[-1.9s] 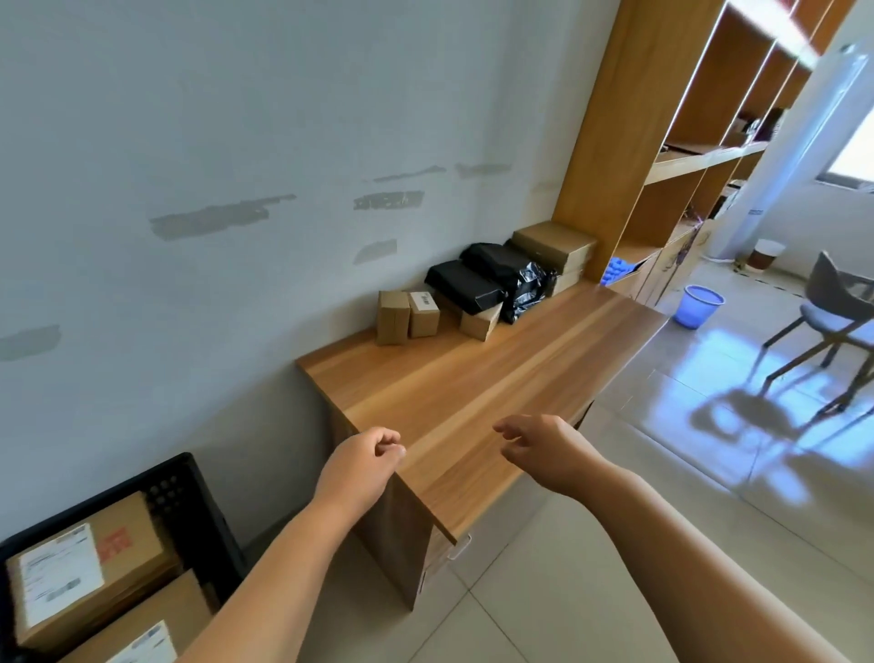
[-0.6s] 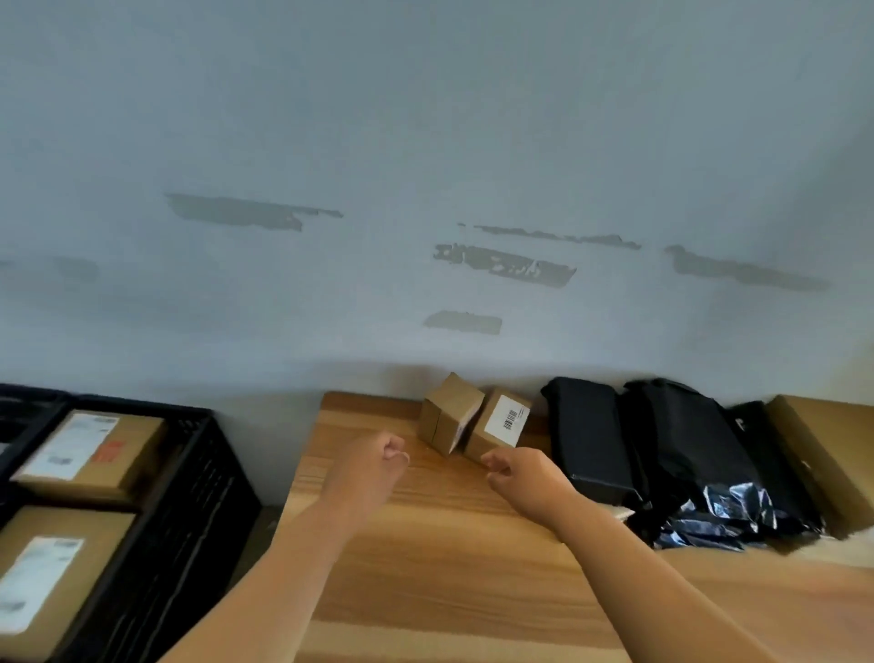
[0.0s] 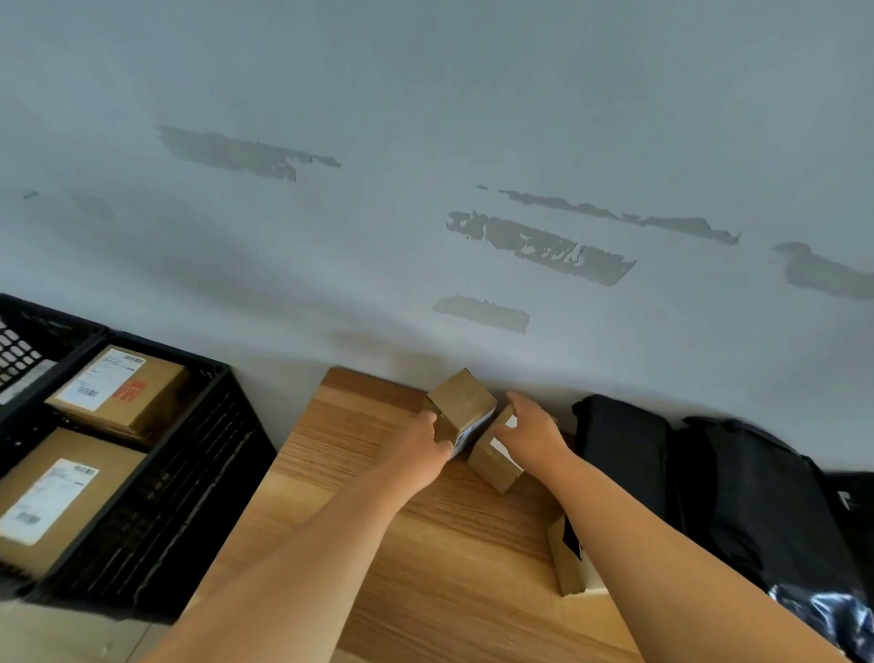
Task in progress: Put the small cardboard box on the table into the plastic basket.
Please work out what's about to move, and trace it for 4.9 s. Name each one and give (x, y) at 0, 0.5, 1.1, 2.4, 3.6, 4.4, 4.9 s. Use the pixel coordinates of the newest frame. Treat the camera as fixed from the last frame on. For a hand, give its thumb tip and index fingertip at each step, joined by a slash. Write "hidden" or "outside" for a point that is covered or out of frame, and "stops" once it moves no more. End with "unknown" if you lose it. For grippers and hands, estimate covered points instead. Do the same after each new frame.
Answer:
small cardboard box with shipping label: (460, 407) (452, 422) (450, 345) (521, 228) (445, 243) outside outside
left hand: (445, 440)/(433, 410) (419, 433)/(431, 413) (388, 338)/(405, 305) (358, 194)/(404, 77) (252, 263)/(274, 201) outside outside
right hand: (501, 427)/(506, 399) (483, 431)/(470, 410) (509, 366)/(492, 348) (601, 258)/(655, 198) (517, 334)/(502, 330) outside outside

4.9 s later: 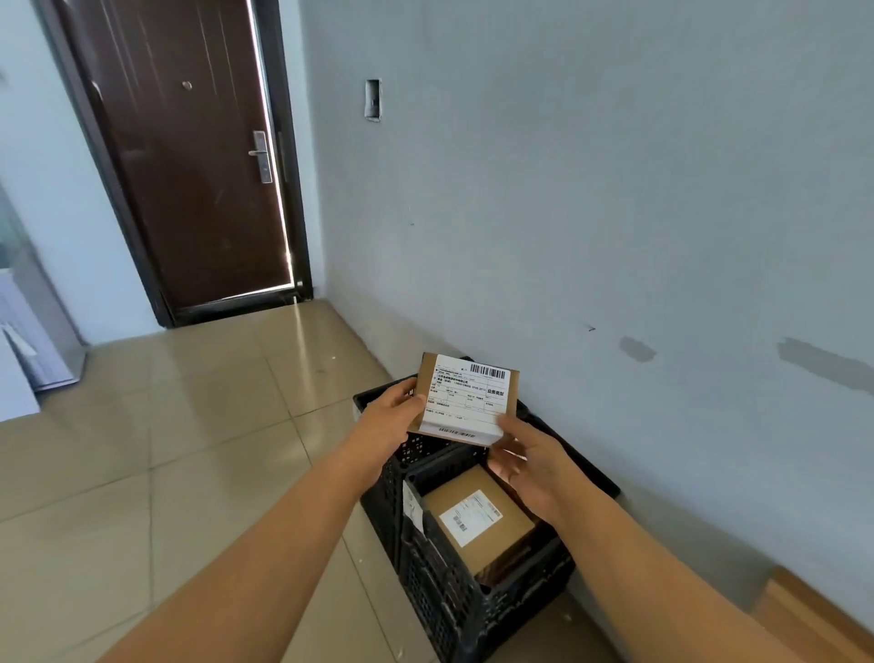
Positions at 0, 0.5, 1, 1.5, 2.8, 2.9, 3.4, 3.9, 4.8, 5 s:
small cardboard box with shipping label: (464, 399) (419, 336) (423, 335) (428, 347) (474, 430) (479, 431) (487, 434) stops
left hand: (419, 394)/(421, 376) (393, 335)/(388, 322) (402, 327)/(405, 319) (412, 333)/(417, 335) (459, 427)/(466, 428) (462, 429)/(467, 429) (472, 432)/(472, 433) (471, 429)/(471, 430) (463, 375)/(466, 379) (471, 368)/(472, 371)
right hand: (489, 420)/(489, 423) (435, 350)/(433, 353) (433, 344)/(435, 350) (430, 353)/(431, 358) (466, 424)/(494, 423) (465, 426)/(490, 424) (466, 435)/(486, 432) (464, 437)/(486, 430) (473, 388)/(481, 392) (482, 384)/(489, 389)

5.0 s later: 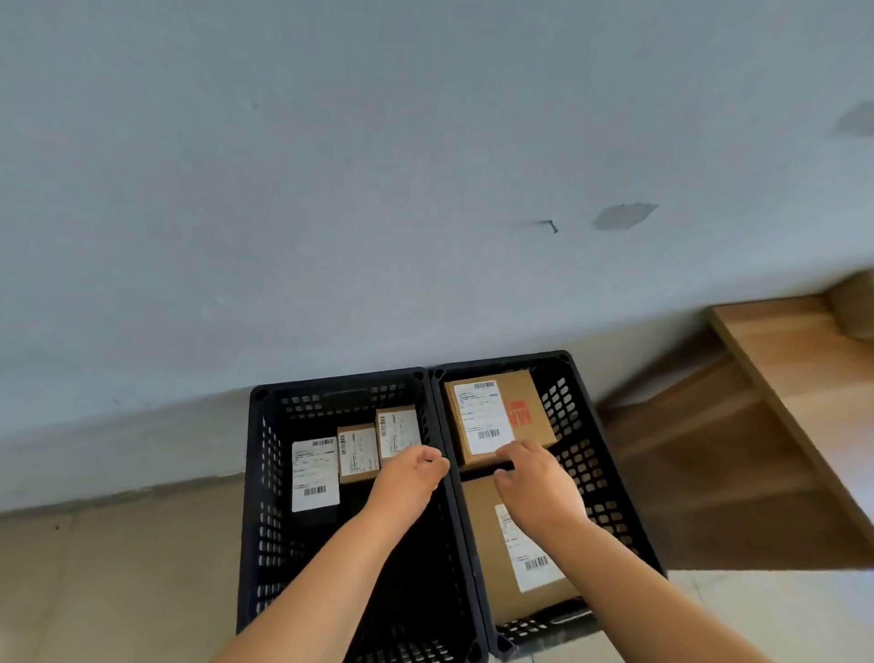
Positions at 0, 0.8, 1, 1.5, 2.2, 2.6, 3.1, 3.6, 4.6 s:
small cardboard box with barcode sticker and shipping label: (855, 305) (855, 305) (855, 305) (855, 305) (855, 305) (855, 305) (856, 305) (846, 322) outside
left hand: (449, 456)/(453, 458) outside outside outside outside outside outside outside outside
right hand: (509, 463)/(501, 447) outside outside outside outside outside outside outside outside

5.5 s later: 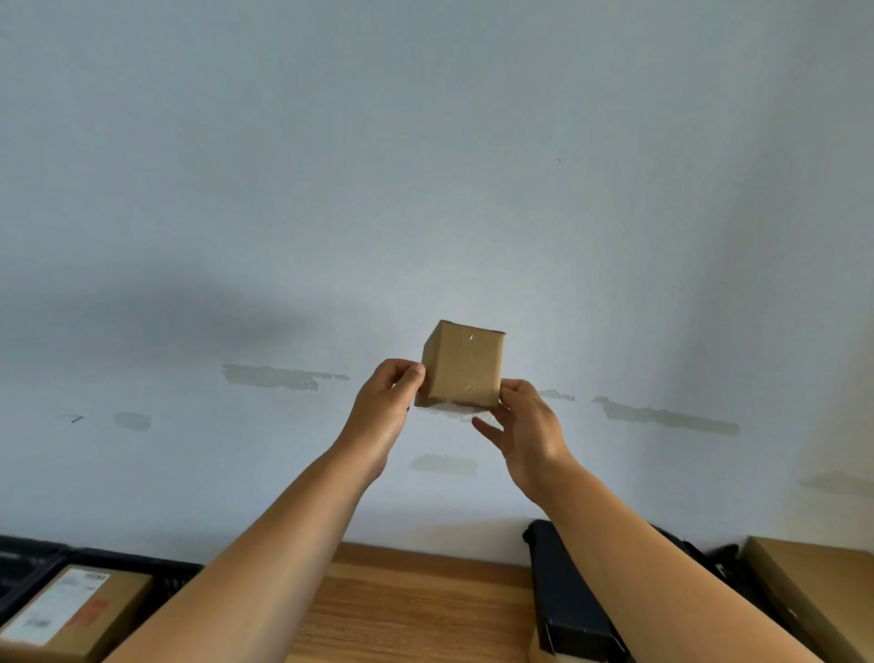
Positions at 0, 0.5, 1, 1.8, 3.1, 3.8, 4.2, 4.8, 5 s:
small cardboard box with barcode sticker and shipping label: (462, 366) (443, 371) (453, 376) (471, 410) outside outside outside outside outside
left hand: (417, 366)/(423, 375) (399, 367)/(412, 373) (397, 380)/(400, 358) (447, 426)/(437, 400) outside outside outside outside outside
right hand: (497, 397)/(487, 393) (471, 399)/(478, 375) (470, 404)/(490, 385) (524, 455)/(530, 415) outside outside outside outside outside

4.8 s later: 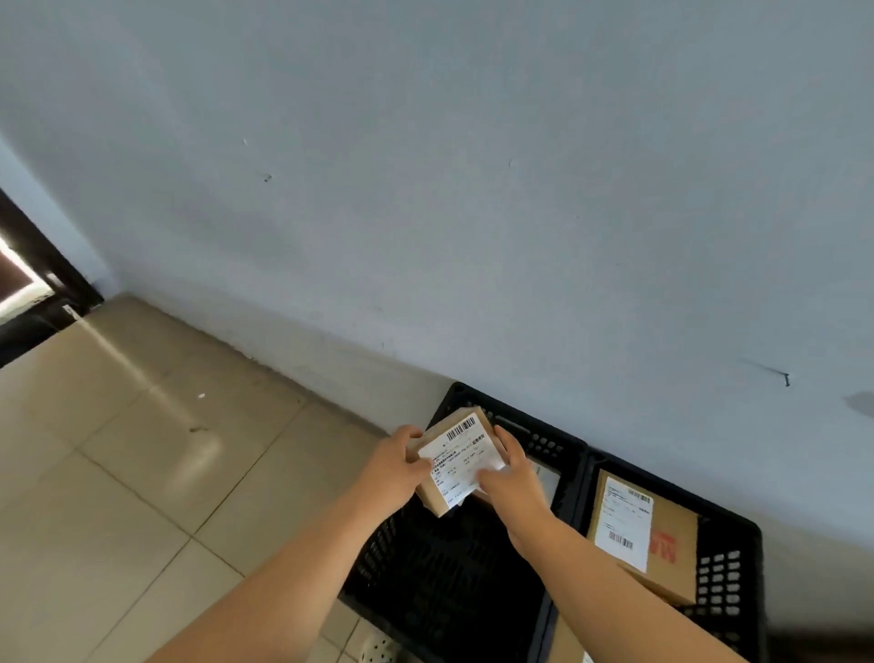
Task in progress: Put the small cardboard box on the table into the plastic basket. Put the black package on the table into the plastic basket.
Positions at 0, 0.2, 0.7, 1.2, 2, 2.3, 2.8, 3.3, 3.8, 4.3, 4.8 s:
small cardboard box with barcode sticker and shipping label: (457, 459) (468, 459) (483, 476) (497, 473) (497, 470) (499, 471) (499, 471) (499, 471) (499, 471) hidden hidden
left hand: (428, 461)/(424, 435) (442, 458)/(443, 434) (465, 478)/(461, 464) (479, 476)/(480, 465) (479, 474)/(467, 459) (477, 475)/(478, 465) (516, 447)/(522, 446) (768, 609)/(781, 622) outside unknown
right hand: (481, 483)/(495, 430) (479, 471)/(504, 428) (486, 490)/(498, 456) (494, 494)/(505, 464) (508, 495)/(511, 467) (525, 498)/(528, 473) (592, 494)/(593, 467) outside unknown

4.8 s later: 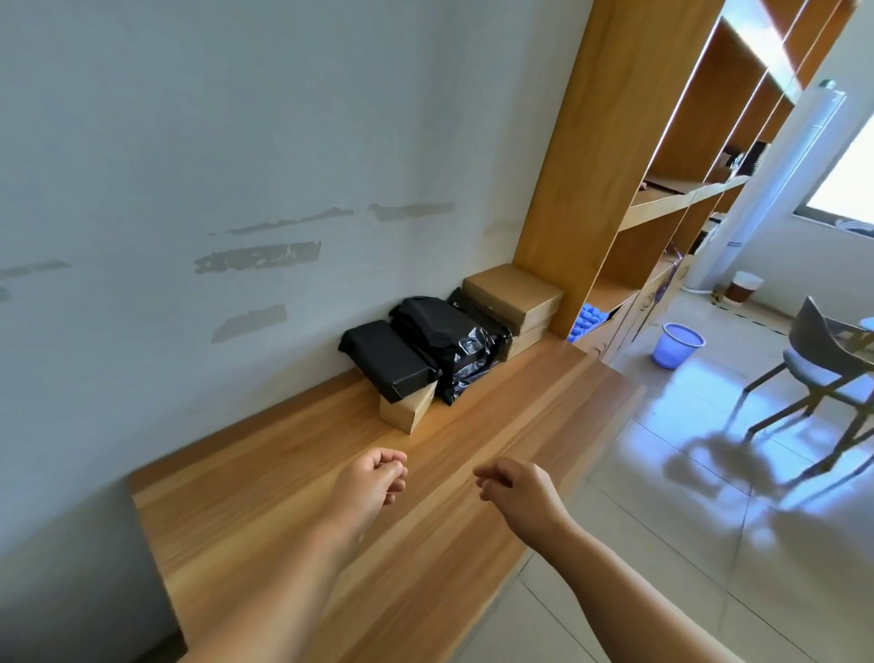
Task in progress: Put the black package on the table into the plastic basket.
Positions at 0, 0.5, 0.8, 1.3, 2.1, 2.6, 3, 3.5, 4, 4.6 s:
black plastic-wrapped package with label: (388, 360) (388, 360) (388, 360) (390, 353) (381, 351) (374, 242) (382, 184) (384, 176) (387, 194) (382, 176)
left hand: (392, 468)/(406, 464) (391, 410)/(395, 406) (410, 373)/(394, 374) (404, 352)/(381, 353) (392, 358)/(370, 345) (397, 277)/(366, 237) (379, 214)/(374, 177) (378, 196)/(376, 193) (392, 207)/(370, 170) (399, 193)/(387, 157)
right hand: (486, 485)/(470, 474) (454, 391)/(441, 388) (455, 355)/(439, 355) (429, 349)/(417, 334) (420, 345)/(407, 335) (426, 248)/(411, 232) (442, 180)/(428, 178) (455, 157)/(428, 171) (453, 163)/(428, 189) (440, 217)/(428, 186)

